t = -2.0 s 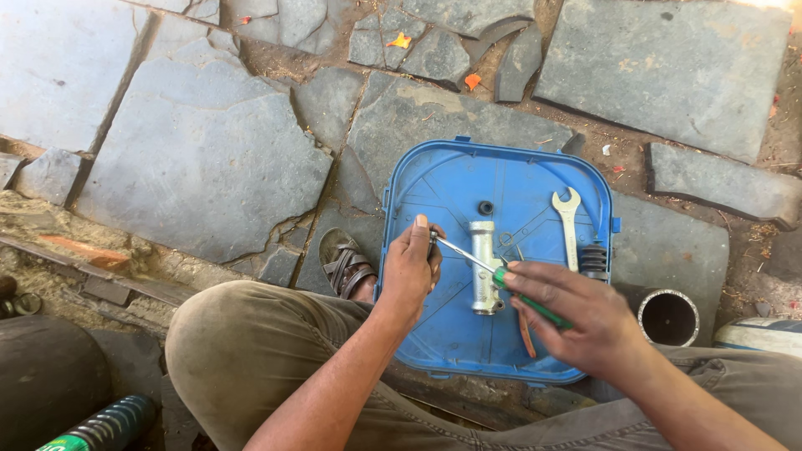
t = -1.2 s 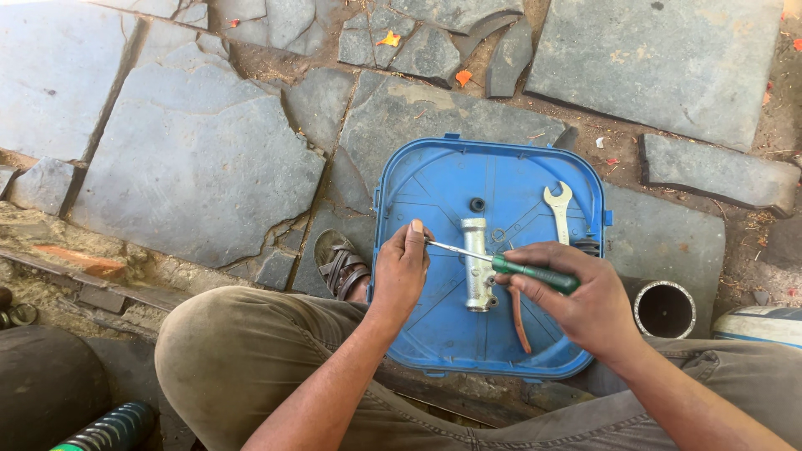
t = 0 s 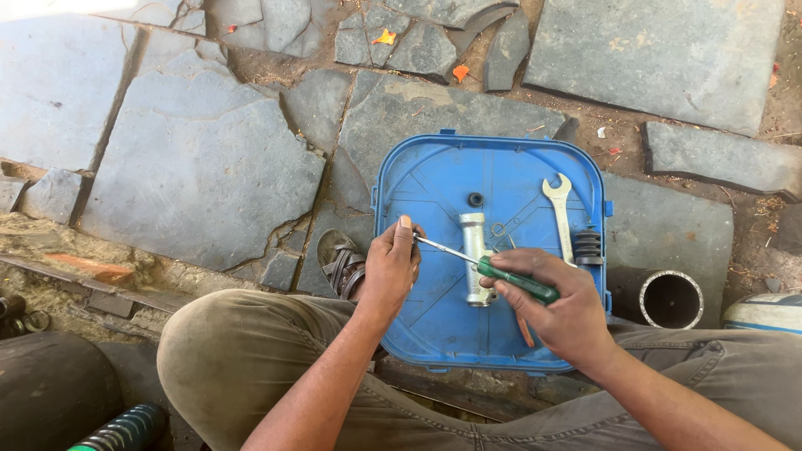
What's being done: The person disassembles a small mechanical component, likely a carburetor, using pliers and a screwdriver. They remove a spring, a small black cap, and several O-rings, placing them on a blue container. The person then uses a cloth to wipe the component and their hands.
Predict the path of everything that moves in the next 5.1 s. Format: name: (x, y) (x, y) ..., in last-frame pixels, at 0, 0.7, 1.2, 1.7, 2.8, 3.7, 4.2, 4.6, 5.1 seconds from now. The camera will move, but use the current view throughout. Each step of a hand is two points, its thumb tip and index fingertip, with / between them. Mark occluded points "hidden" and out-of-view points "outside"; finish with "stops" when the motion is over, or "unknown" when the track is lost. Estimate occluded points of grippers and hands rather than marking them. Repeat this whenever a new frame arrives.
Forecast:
green-handled screwdriver: (485, 266) (490, 271) (519, 250) (520, 242) (509, 245) (490, 259) (491, 258) (474, 279) (455, 313)
small metal piston: (415, 243) (426, 248) (447, 273) (451, 289) (456, 270) (435, 233) (431, 230) (428, 228) (436, 226)
left hand: (405, 219)/(424, 241) (419, 227)/(426, 247) (450, 251)/(451, 281) (466, 259)/(471, 297) (463, 267)/(470, 267) (436, 224)/(443, 228) (431, 213)/(442, 214) (427, 213)/(436, 214) (445, 224)/(450, 219)
right hand: (499, 291)/(495, 263) (505, 289)/(498, 265) (543, 246)/(534, 238) (541, 222)/(543, 201) (512, 256)/(509, 243) (498, 261)/(509, 290) (499, 268)/(487, 280) (478, 292)/(472, 294) (452, 304)/(431, 315)

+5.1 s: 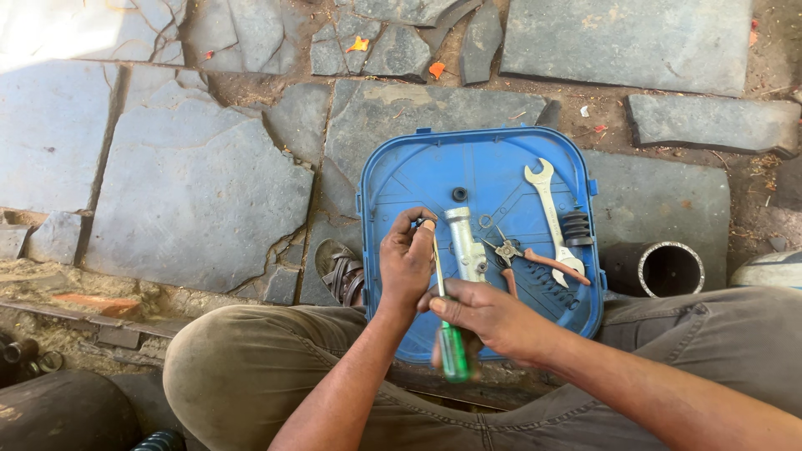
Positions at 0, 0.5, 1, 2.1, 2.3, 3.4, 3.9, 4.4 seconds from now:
green-handled screwdriver: (444, 307) (441, 306) (449, 303) (448, 301) (461, 289) (483, 282) stops
small metal piston: (420, 227) (404, 222) (415, 224) (421, 225) (421, 230) (422, 231) (416, 227) (414, 227)
left hand: (428, 223)/(433, 218) (412, 217)/(419, 212) (420, 220)/(429, 214) (427, 222)/(433, 216) (433, 226)/(435, 217) (432, 230)/(437, 220) (419, 225)/(426, 219) (418, 223)/(427, 219)
right hand: (438, 298)/(422, 312) (439, 301)/(422, 320) (446, 293)/(429, 314) (447, 295)/(429, 309) (464, 272)/(438, 295) (471, 271)/(448, 274) (470, 269)/(445, 273) (469, 276)/(451, 277)

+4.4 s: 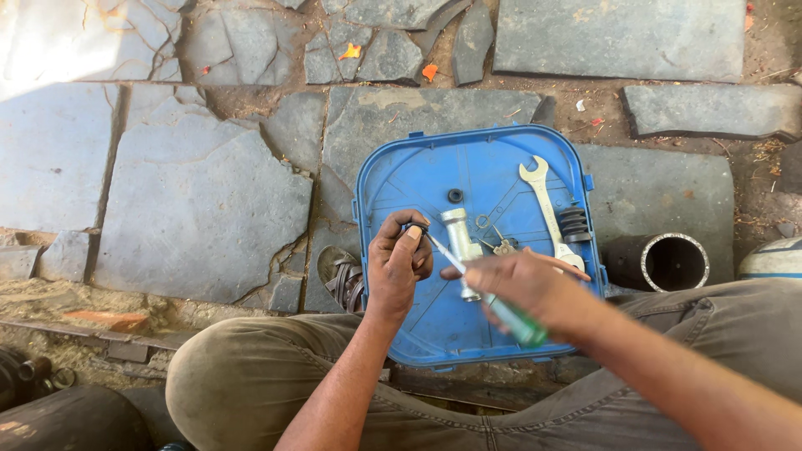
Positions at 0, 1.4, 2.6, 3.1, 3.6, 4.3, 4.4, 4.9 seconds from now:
green-handled screwdriver: (479, 284) (465, 299) (443, 309) (441, 311) (441, 314) (443, 312) (443, 312) (453, 303)
left hand: (414, 229)/(423, 225) (409, 226)/(418, 223) (430, 237)/(437, 231) (426, 234)/(433, 229) (424, 233)/(431, 228) (432, 234)/(436, 228) (433, 235)/(437, 227) (420, 230)/(423, 224)
right hand: (466, 279)/(450, 281) (457, 300)/(435, 290) (432, 320)/(453, 318) (431, 325)/(448, 322) (434, 322)/(442, 325) (439, 315)/(434, 324) (440, 315)/(432, 325) (452, 297)/(430, 300)

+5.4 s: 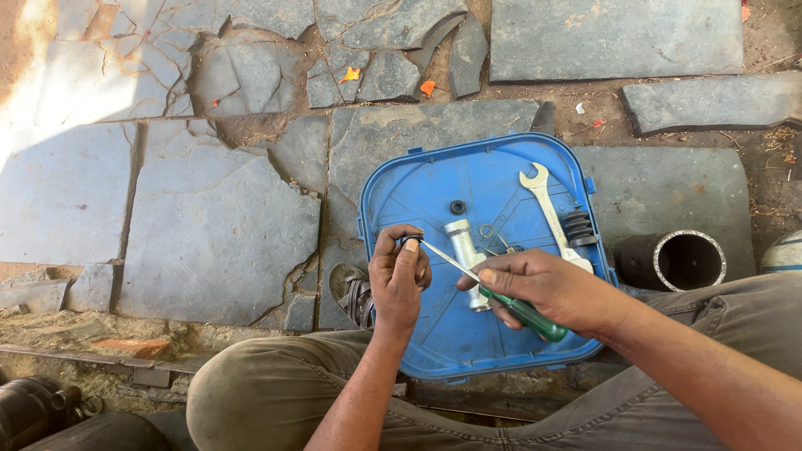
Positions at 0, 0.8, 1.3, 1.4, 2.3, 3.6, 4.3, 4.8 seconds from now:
green-handled screwdriver: (485, 284) (463, 314) (496, 278) (499, 277) (468, 289) (542, 254) (528, 258) (513, 253)
small metal piston: (407, 246) (432, 248) (418, 249) (419, 250) (422, 250) (465, 274) (463, 274) (452, 265)
black rubber seal ring: (411, 238) (438, 240) (423, 241) (424, 241) (427, 240) (470, 269) (469, 265) (458, 253)
left hand: (411, 243)/(418, 235) (438, 245)/(446, 239) (423, 247)/(432, 240) (424, 248)/(433, 240) (431, 246)/(435, 239) (475, 277)/(480, 268) (478, 275)/(475, 262) (468, 262)/(466, 245)
right hand: (481, 275)/(459, 293) (458, 321)/(455, 313) (488, 270)/(467, 277) (492, 269)/(469, 276) (474, 305)/(464, 279) (535, 275)/(536, 255) (534, 259)/(545, 259) (521, 257)/(529, 250)

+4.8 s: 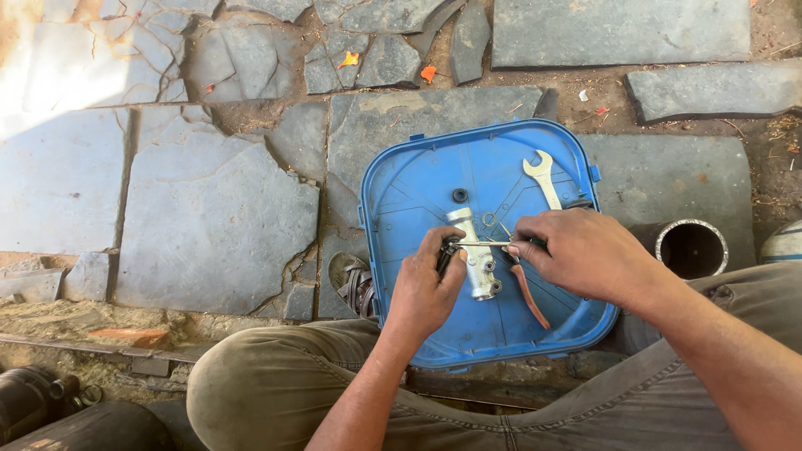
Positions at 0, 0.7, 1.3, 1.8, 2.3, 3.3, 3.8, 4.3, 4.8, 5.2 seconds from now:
green-handled screwdriver: (511, 244) (506, 248) (497, 247) (496, 260) (501, 252) (463, 320) (478, 341) stops
small metal piston: (445, 256) (459, 278) (427, 264) (428, 278) (430, 291) stops
black rubber seal ring: (451, 243) (469, 259) (470, 263) (469, 275) (473, 266) (414, 221) (415, 220) (420, 220) (428, 226) (425, 236)
orange-handled circlip pliers: (516, 268) (516, 268) (516, 268) (516, 268) (516, 268) (516, 268) (443, 283) (468, 274) (448, 284) (459, 278)
left hand: (462, 252)/(459, 235) (465, 267)/(483, 250) (442, 263)/(436, 248) (447, 273)/(434, 261) (451, 245)/(463, 257) (412, 228)/(416, 231) (412, 227)/(421, 229) (415, 226)/(423, 228) (420, 229)/(433, 230) (421, 234)/(438, 229)
right hand: (516, 248)/(523, 240) (489, 261)/(474, 254) (475, 281)/(468, 258) (477, 293)/(466, 268) (477, 286)/(469, 257) (467, 339)/(459, 317) (525, 255)/(523, 241) (539, 249)/(543, 230) (521, 240)/(522, 235) (512, 270)/(510, 263)

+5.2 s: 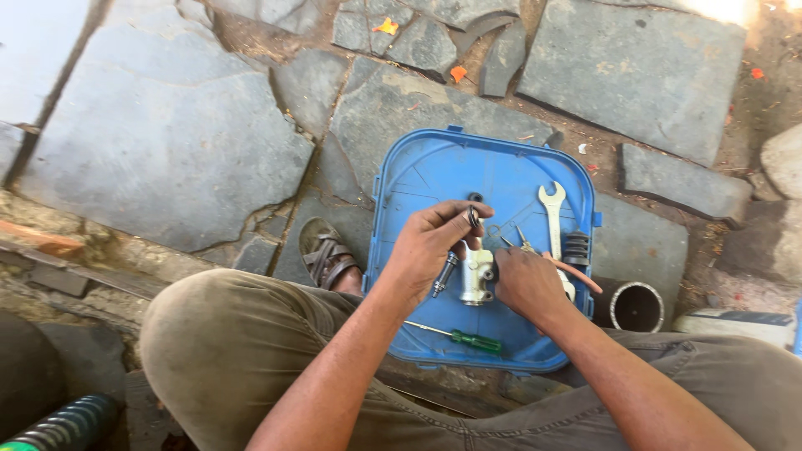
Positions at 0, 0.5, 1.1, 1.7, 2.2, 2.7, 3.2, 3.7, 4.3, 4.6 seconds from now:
black rubber seal ring: (474, 218) (476, 222) (496, 243) (499, 248) (496, 249) (499, 239) (505, 242) (503, 242) (507, 255) (508, 258)
black rubber seal ring: (507, 258) (513, 241) (522, 254) (522, 260) (527, 257) (532, 250) (526, 245) (524, 240) (529, 252) (527, 258)
left hand: (471, 215)/(489, 215) (476, 221)/(493, 218) (499, 238)/(515, 236) (502, 242)/(520, 242) (500, 245)/(520, 235) (482, 236)/(513, 215) (459, 201)/(520, 214) (456, 200)/(518, 213) (468, 213)/(526, 236) (467, 215)/(524, 239)
right hand: (507, 275)/(506, 268) (526, 236)/(518, 235) (546, 271)/(538, 258) (541, 273)/(536, 259) (544, 269)/(536, 250) (549, 260)/(542, 243) (543, 250)/(541, 228) (541, 251)/(538, 227) (525, 260)/(538, 243) (533, 251)/(537, 243)

